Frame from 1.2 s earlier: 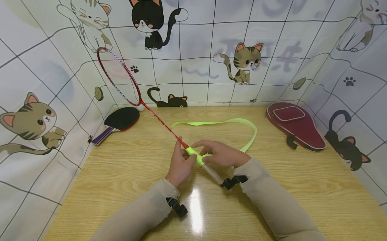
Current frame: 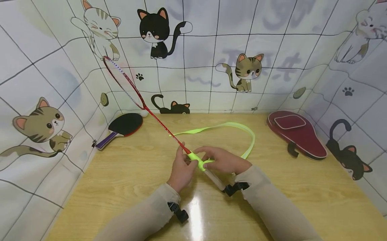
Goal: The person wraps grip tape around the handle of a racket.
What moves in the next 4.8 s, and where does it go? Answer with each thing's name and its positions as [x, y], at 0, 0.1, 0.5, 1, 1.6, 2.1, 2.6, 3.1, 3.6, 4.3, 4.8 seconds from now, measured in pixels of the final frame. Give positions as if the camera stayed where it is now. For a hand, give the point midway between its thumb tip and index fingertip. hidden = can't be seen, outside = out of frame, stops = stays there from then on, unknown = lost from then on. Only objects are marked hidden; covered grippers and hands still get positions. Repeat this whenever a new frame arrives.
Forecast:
red badminton racket: [154, 116] [154, 115] [153, 114] [152, 113] stops
neon yellow grip tape: [247, 129] [249, 129] [250, 131] [249, 132] [248, 133] [248, 134] [248, 136] [246, 138] [245, 140] [241, 142] [240, 143]

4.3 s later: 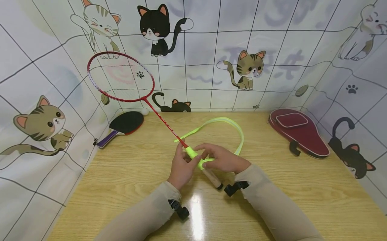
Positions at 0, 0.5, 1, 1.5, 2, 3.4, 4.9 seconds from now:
red badminton racket: [152, 108] [152, 109] [152, 108] [151, 107] [152, 107] [149, 107] [145, 115]
neon yellow grip tape: [242, 140] [241, 141] [239, 143] [238, 144] [237, 145] [235, 147] [234, 147]

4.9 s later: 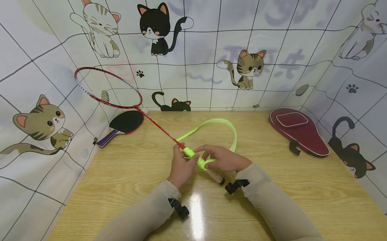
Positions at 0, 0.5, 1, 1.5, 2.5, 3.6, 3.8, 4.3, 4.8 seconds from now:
red badminton racket: [145, 114] [147, 113] [149, 111] [152, 109] [152, 111] [150, 109] stops

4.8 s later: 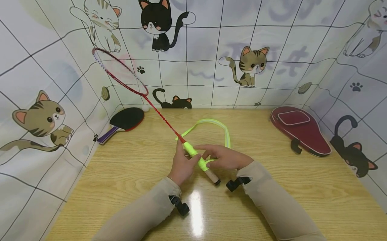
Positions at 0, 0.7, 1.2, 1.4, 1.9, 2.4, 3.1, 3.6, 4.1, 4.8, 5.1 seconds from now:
red badminton racket: [152, 105] [151, 104] [152, 105] [153, 105] [153, 104] [152, 103] [152, 102] [146, 106] [143, 108] [149, 103] [148, 102]
neon yellow grip tape: [228, 145] [227, 145] [225, 144] [225, 143] [225, 143] [223, 143] [206, 163] stops

